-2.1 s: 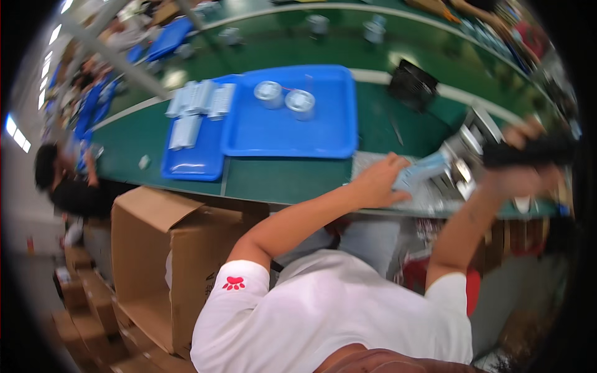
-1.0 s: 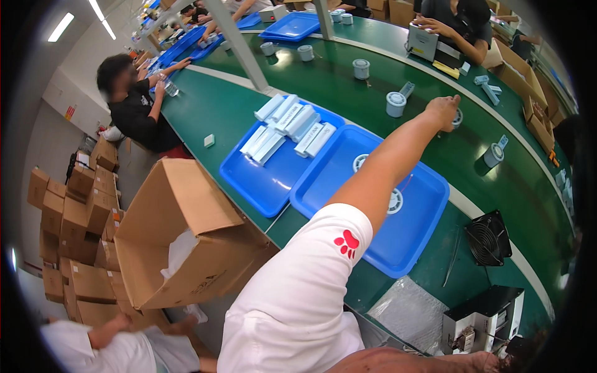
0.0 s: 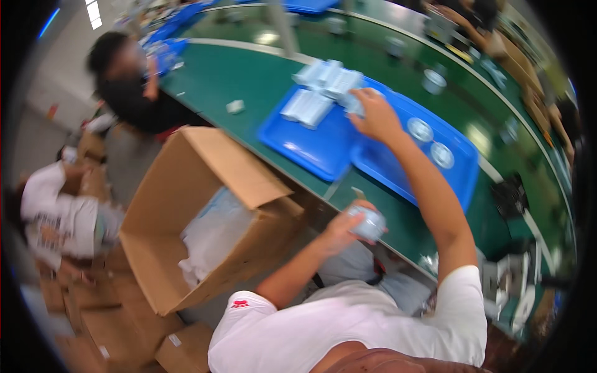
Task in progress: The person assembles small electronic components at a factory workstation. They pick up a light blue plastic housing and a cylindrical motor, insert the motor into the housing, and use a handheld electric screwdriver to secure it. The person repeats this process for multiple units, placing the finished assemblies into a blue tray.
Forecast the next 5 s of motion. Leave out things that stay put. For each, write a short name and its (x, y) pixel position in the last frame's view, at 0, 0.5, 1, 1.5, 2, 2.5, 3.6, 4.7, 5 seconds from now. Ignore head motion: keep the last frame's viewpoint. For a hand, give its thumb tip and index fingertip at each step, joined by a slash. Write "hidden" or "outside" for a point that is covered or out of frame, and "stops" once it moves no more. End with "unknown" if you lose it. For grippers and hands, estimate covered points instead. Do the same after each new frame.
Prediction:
light blue cylindrical motor: (368, 224) (356, 231) (366, 250) (416, 276) (422, 295) (433, 309) (477, 281) stops
light blue plastic housing: (353, 101) (334, 83) (457, 215) (459, 265) (478, 249) (462, 251) (489, 293) (490, 302) (488, 301)
left hand: (361, 212)/(373, 206) (365, 217)/(373, 215) (377, 213)/(390, 218) (431, 250)/(436, 238) (429, 266)/(431, 268) (434, 281)/(427, 292) (444, 270)/(457, 247) (448, 281)/(461, 256) (446, 280)/(459, 258)
right hand: (355, 119)/(351, 93) (344, 90)/(332, 70) (452, 207)/(465, 192) (458, 257)/(471, 249) (479, 238)/(485, 222) (460, 233)/(456, 217) (451, 274)/(469, 260) (450, 282)/(470, 274) (450, 282)/(468, 273)

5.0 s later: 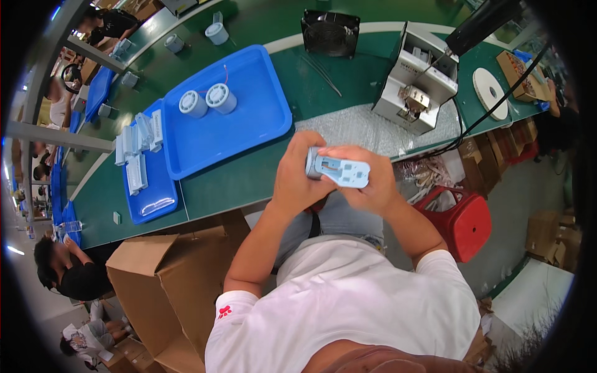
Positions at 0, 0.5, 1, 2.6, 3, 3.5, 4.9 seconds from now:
black electric screwdriver: (481, 25) (481, 25) (481, 25) (470, 63) (445, 48) (448, 51) (510, 66)
light blue cylindrical motor: (314, 163) (349, 135) (358, 129) (347, 138) (350, 136) (352, 135) (342, 136)
light blue plastic housing: (342, 172) (379, 126) (382, 115) (371, 119) (376, 119) (378, 116) (360, 118)
left hand: (337, 172)/(320, 143) (368, 147)/(354, 113) (375, 137)/(366, 118) (365, 137)/(359, 121) (367, 137)/(359, 120) (368, 136)/(359, 120) (360, 136)/(349, 118)
right hand: (330, 176)/(328, 151) (364, 142)/(366, 118) (479, 55)/(494, 52) (516, 25)/(485, 9) (521, 22)/(451, 7) (501, 30)/(448, 7) unknown

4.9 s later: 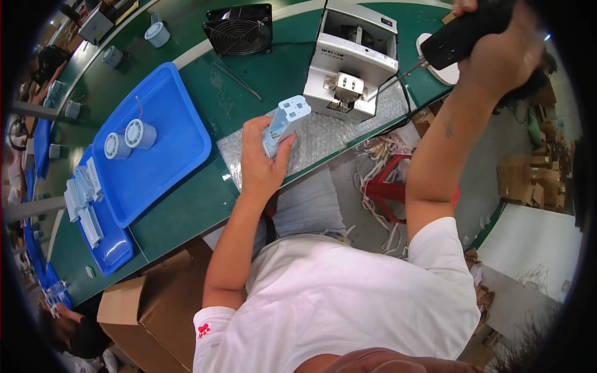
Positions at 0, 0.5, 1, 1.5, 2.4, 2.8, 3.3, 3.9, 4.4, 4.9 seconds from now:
black electric screwdriver: (468, 33) (447, 29) (388, 29) (366, 34) (382, 52) (445, 31) (399, 27) (468, 48) (404, 18) (421, 55)
light blue cylindrical motor: (271, 144) (271, 141) (271, 144) (278, 142) (283, 140) (274, 142) (273, 146) (276, 147) (275, 147) (282, 147)
light blue plastic housing: (287, 118) (287, 117) (287, 118) (303, 116) (312, 118) (291, 113) (291, 118) (299, 117) (296, 119) (312, 121)
left hand: (291, 139)/(275, 122) (290, 139)/(274, 122) (290, 139)/(274, 123) (297, 138)/(283, 122) (299, 137)/(284, 120) (292, 137)/(276, 120) (290, 140)/(276, 123) (294, 140)/(282, 120) (293, 140)/(281, 124) (301, 141)/(288, 124)

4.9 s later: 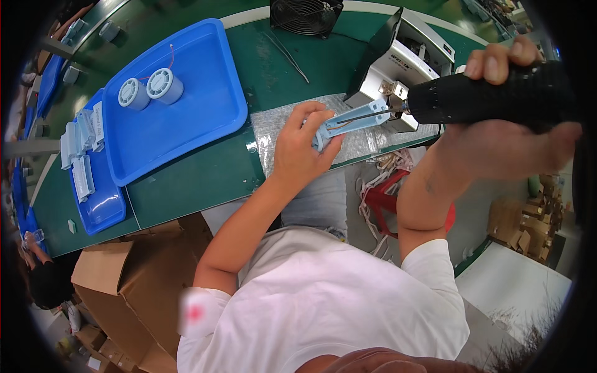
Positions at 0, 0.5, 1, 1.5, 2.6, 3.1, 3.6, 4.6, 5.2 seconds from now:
black electric screwdriver: (485, 96) (466, 79) (493, 85) (530, 59) hidden (518, 42) stops
light blue cylindrical motor: (321, 137) (325, 136) (327, 133) (219, 43) (173, 10) stops
light blue plastic housing: (356, 118) (362, 119) (358, 113) (240, 6) outside stops
light blue cylindrical motor: (71, 75) (71, 75) (71, 75) (71, 75) (100, 20) (61, 132) (110, 228) (212, 256) (235, 223)
light blue cylindrical motor: (109, 31) (109, 31) (109, 31) (109, 31) outside (194, 51) (198, 57) stops
light blue plastic housing: (87, 128) (87, 128) (87, 128) (87, 128) (87, 128) (87, 128) (89, 116) (275, 111) (294, 167)
left hand: (339, 135)/(332, 116) (340, 134)/(332, 115) (341, 133)/(333, 115) (236, 53)/(203, 29) (125, 9)/(114, 13) (67, 123)/(75, 107) (124, 211)/(128, 194) (233, 159)/(251, 162) (290, 189)/(255, 143)

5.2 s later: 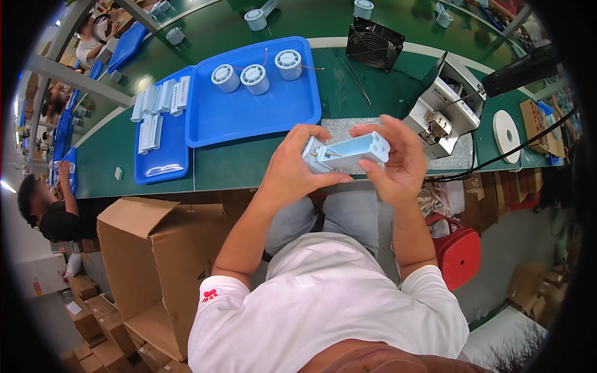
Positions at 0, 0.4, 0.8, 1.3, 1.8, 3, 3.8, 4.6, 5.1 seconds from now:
black electric screwdriver: (521, 73) (521, 73) (521, 73) (521, 73) (521, 73) (498, 104) (472, 82) (503, 95) (498, 111)
light blue cylindrical motor: (317, 156) (314, 155) (316, 152) (321, 151) (351, 140) (381, 136) (376, 133) (380, 137) (380, 137)
light blue plastic housing: (354, 151) (343, 148) (340, 143) (346, 147) (369, 132) (398, 127) (401, 130) (394, 125) (399, 126)
left hand: (343, 180)/(324, 137) (344, 171)/(321, 135) (345, 164)/(323, 137) (345, 160)/(328, 134) (358, 151)/(355, 128) (386, 146)/(380, 131) (388, 149)/(381, 134) (382, 142)/(375, 127) (385, 146)/(378, 130)
right hand: (358, 162)/(378, 120) (338, 163)/(344, 128) (337, 155)/(342, 119) (344, 159)/(352, 126) (421, 136)/(441, 113) unknown

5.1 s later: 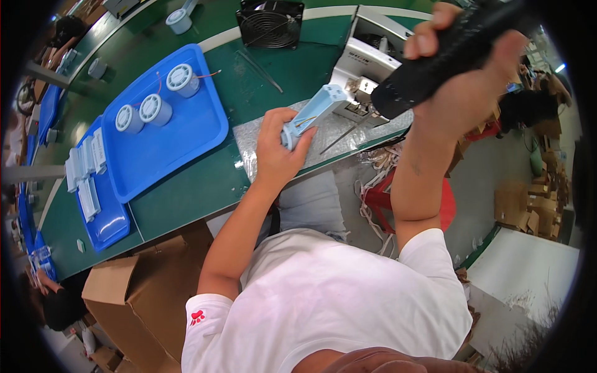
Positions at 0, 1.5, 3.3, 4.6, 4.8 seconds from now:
black electric screwdriver: (438, 63) (483, 77) (428, 38) (460, 32) outside
light blue cylindrical motor: (291, 136) (288, 135) (298, 138) (195, 93) (152, 44)
light blue plastic housing: (319, 106) (313, 105) (327, 110) (224, 54) (157, 19)
left hand: (310, 132)/(296, 119) (306, 129)/(293, 116) (318, 133)/(301, 119) (210, 103)/(195, 77) (167, 38)/(145, 39)

